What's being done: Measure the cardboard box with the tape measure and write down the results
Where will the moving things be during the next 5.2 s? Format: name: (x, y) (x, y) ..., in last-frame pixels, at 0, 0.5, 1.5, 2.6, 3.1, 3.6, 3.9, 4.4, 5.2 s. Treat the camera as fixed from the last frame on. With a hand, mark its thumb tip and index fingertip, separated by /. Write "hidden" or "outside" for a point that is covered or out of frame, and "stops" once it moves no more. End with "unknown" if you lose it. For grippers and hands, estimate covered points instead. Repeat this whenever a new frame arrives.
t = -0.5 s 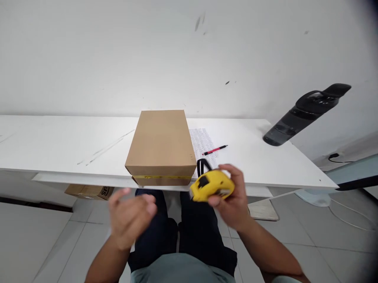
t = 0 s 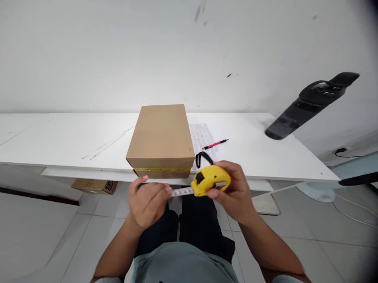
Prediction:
cardboard box with yellow tape: (161, 141) (161, 141) (161, 141) (161, 132) (163, 129) (151, 124) stops
yellow tape measure: (211, 180) (218, 146) (202, 210) (189, 172) (212, 172) (182, 161) (209, 176) (172, 157) (178, 154)
left hand: (162, 189)/(171, 189) (112, 162)/(114, 156) (159, 224)/(164, 227) (153, 143)/(153, 129) (129, 150)/(140, 135) (155, 170)/(161, 162) (145, 93)/(150, 96) (157, 103)/(158, 110) (167, 113)/(162, 112)
right hand: (205, 187)/(214, 163) (212, 153)/(222, 134) (202, 218)/(209, 189) (189, 173)/(187, 168) (212, 183)/(207, 164) (176, 175)/(179, 149) (186, 174)/(208, 149) (164, 153)/(169, 135) (162, 151)/(179, 156)

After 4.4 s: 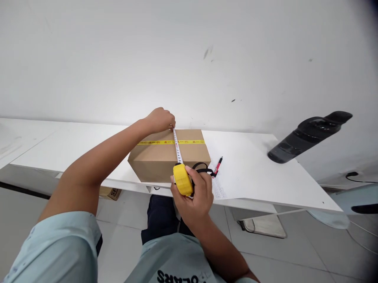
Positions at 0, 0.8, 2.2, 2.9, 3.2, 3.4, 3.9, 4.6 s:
yellow tape measure: (182, 179) (187, 177) (218, 174) (196, 213) (209, 216) (225, 206) (208, 184) (207, 183)
red and black pen: (218, 165) (218, 165) (218, 165) (218, 165) (218, 165) (218, 165) (227, 150) (234, 165)
left hand: (170, 127)/(170, 132) (179, 137)/(173, 133) (151, 121)/(146, 129) (191, 209)/(190, 199) (217, 230)/(202, 195) (231, 225)/(224, 190) (214, 193)/(207, 168) (212, 193)/(207, 169)
right hand: (177, 179)/(184, 168) (175, 175)/(190, 183) (210, 179)/(230, 175) (194, 222)/(195, 210) (228, 209)/(229, 184) (237, 157)/(231, 147) (228, 154)/(224, 152) (217, 162)/(225, 170)

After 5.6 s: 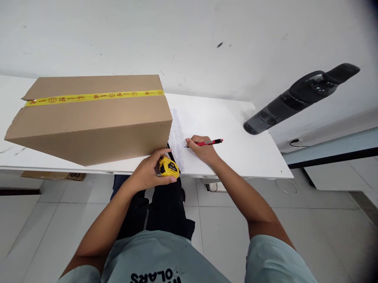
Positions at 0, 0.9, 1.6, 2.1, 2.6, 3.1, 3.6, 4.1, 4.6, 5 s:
yellow tape measure: (169, 167) (169, 167) (167, 176) (128, 226) (139, 199) (182, 112) (185, 113) (186, 113) (185, 115) (177, 197)
red and black pen: (205, 143) (207, 141) (191, 147) (173, 141) stops
left hand: (174, 180)/(171, 151) (174, 180)/(171, 151) (175, 195)/(170, 159) (107, 246)/(130, 193) (22, 228)/(37, 214) outside (7, 132)/(24, 124) (9, 132)/(19, 136) (13, 129)/(15, 150) outside
right hand: (186, 140)/(193, 149) (188, 139)/(194, 148) (189, 138)/(187, 136) (134, 224)/(115, 224) (143, 207)/(147, 176) (186, 116)/(194, 90) (186, 120)/(194, 92) (188, 121)/(197, 93) (186, 120)/(194, 92) (178, 196)/(192, 162)

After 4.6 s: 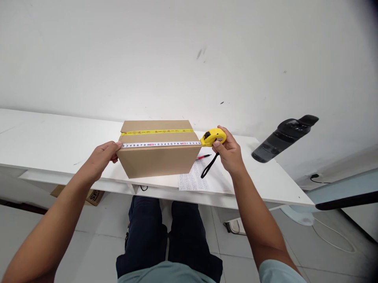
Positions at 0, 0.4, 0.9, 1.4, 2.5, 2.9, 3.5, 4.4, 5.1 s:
cardboard box with yellow tape: (158, 149) (158, 149) (158, 149) (155, 142) (163, 150) (163, 150) (163, 150) (163, 150) (143, 146)
yellow tape measure: (214, 138) (219, 174) (211, 185) (206, 178) (186, 193) (214, 153) (206, 150) (209, 197) (179, 199)
left hand: (122, 142)/(116, 153) (127, 178)/(117, 193) (200, 178)/(194, 166) (191, 157)/(190, 151) (144, 199)/(154, 202) (116, 163)/(119, 154) (134, 169)/(139, 158) unknown
right hand: (213, 141)/(216, 126) (215, 183)/(222, 162) (210, 191)/(217, 181) (203, 181)/(206, 176) (191, 202)/(195, 177) (217, 159)/(224, 142) (208, 157)/(212, 138) (214, 203)/(212, 175) (183, 196)/(177, 181)

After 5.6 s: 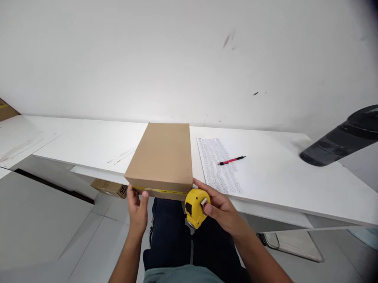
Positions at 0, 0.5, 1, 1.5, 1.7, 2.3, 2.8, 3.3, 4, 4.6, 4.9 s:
cardboard box with yellow tape: (163, 160) (177, 136) stops
yellow tape measure: (197, 208) (215, 222) (255, 167) (237, 157) (236, 156) (237, 157) (218, 224) (205, 212) (218, 210) (231, 191) (224, 185)
red and black pen: (232, 160) (232, 160) (232, 160) (232, 160) (232, 160) (232, 160) (232, 160) (232, 160) (232, 160) (230, 155) (231, 150)
left hand: (143, 190)/(133, 177) (188, 237)/(182, 222) (132, 187)/(133, 184) (158, 200)/(160, 171) (158, 194)/(158, 170) (153, 177)/(155, 168) (201, 233)/(201, 239) (175, 190)/(172, 176) (232, 252)/(222, 197) (241, 203)/(238, 180) (232, 194)/(227, 176)
right hand: (202, 206)/(193, 181) (229, 233)/(221, 195) (259, 177)/(271, 157) (240, 164)/(243, 148) (241, 165)/(245, 149) (242, 166)/(246, 149) (229, 230)/(230, 201) (212, 215)/(214, 190) (225, 219)/(219, 199) (243, 155)/(239, 154) (239, 156)/(237, 154)

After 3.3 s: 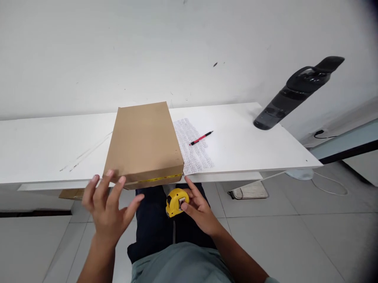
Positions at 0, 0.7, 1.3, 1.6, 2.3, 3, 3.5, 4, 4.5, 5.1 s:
yellow tape measure: (177, 202) (184, 202) (199, 174) (192, 170) (191, 172) (192, 173) (192, 173) stops
red and black pen: (201, 138) (201, 138) (198, 137) (198, 132) (214, 142) (216, 142) (217, 141) (217, 141) (217, 140) (209, 147)
left hand: (140, 192)/(126, 182) (200, 239)/(184, 189) (208, 183)/(203, 162) (200, 176)/(194, 160) (201, 179)/(194, 163) (202, 181)/(194, 163) (202, 181)/(194, 163) (202, 180)/(195, 163) (203, 181)/(195, 163) (204, 185)/(196, 165)
right hand: (183, 204)/(184, 177) (191, 210)/(186, 188) (207, 135)/(204, 134) (204, 136)/(202, 135) (197, 141)/(202, 150) (198, 142)/(201, 150) (199, 142)/(203, 150) (200, 141)/(203, 149) (202, 140)/(206, 149) (202, 141)/(201, 139)

